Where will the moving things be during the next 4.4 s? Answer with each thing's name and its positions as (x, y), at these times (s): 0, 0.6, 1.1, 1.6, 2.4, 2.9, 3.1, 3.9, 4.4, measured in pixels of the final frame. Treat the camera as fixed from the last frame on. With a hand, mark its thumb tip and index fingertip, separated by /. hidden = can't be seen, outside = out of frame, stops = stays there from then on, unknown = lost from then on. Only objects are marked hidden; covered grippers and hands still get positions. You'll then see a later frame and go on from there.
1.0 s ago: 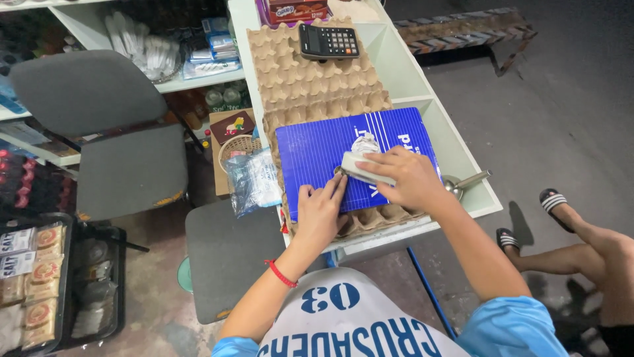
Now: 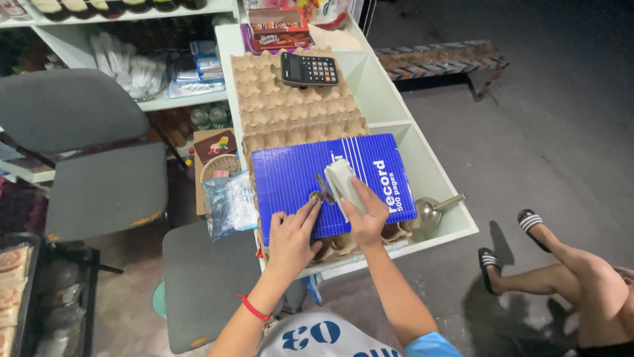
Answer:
white stapler: (343, 188) (345, 188) (343, 191) (358, 183) (363, 184) (360, 182) (353, 182) (319, 199) (319, 205)
small round metal cap: (316, 197) (315, 200) hidden hidden hidden (303, 199) (303, 203) (298, 193) (297, 195)
left hand: (316, 243)/(319, 204) (315, 245)/(319, 209) (317, 237)/(322, 219) (333, 249)/(334, 247) (344, 253)/(343, 251) (292, 196)/(293, 182) (306, 232)/(302, 210) (295, 244)/(297, 201) (304, 241)/(299, 200)
right hand: (341, 199)/(352, 179) (344, 199)/(355, 180) (344, 198)/(354, 179) (364, 188)/(375, 168) (366, 192)/(376, 170) (362, 190)/(374, 166) (357, 189)/(370, 167) (326, 209)/(315, 196) (325, 213)/(315, 197)

